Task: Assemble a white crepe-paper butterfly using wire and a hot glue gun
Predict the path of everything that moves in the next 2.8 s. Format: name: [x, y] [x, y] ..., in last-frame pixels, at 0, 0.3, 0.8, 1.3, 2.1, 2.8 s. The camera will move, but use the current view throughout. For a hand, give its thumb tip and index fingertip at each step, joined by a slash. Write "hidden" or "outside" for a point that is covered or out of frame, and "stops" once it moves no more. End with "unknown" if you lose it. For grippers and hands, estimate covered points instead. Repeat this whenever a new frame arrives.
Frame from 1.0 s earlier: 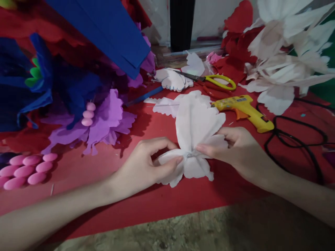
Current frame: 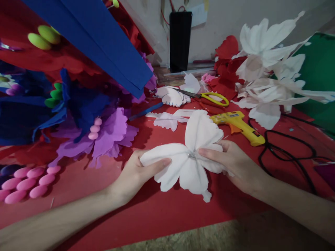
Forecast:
white crepe-paper butterfly: [191, 153] [191, 153] [192, 149] [191, 150] [194, 153] [186, 163]
left hand: [173, 163]/[169, 169] [171, 164]/[168, 171] [174, 159]/[173, 173] [174, 159]/[174, 170] [173, 163]/[165, 175] [177, 173]/[169, 188]
right hand: [194, 152]/[197, 156] [193, 153]/[198, 158] [194, 152]/[191, 152] [193, 154]/[195, 152] [196, 150]/[201, 162] unknown

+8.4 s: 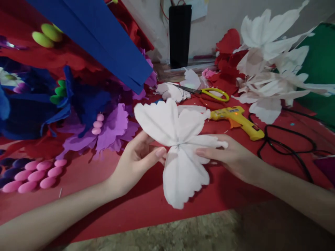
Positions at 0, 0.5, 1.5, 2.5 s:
white crepe-paper butterfly: [179, 146] [203, 163] [187, 155] [181, 150]
yellow hot glue gun: [236, 117] [236, 117] [236, 114] [229, 124]
left hand: [167, 146]/[164, 141] [174, 156]/[180, 136] [171, 159]/[178, 141] [165, 150]/[175, 136]
right hand: [190, 154]/[183, 151] [214, 156]/[211, 151] [247, 127]/[246, 120] [220, 144]/[236, 128]

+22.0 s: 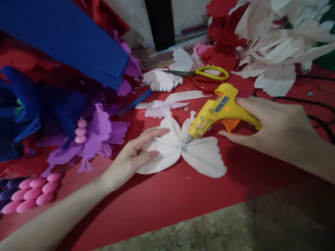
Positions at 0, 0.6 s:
right hand: [222, 130]/[233, 103] [228, 134]/[237, 107]

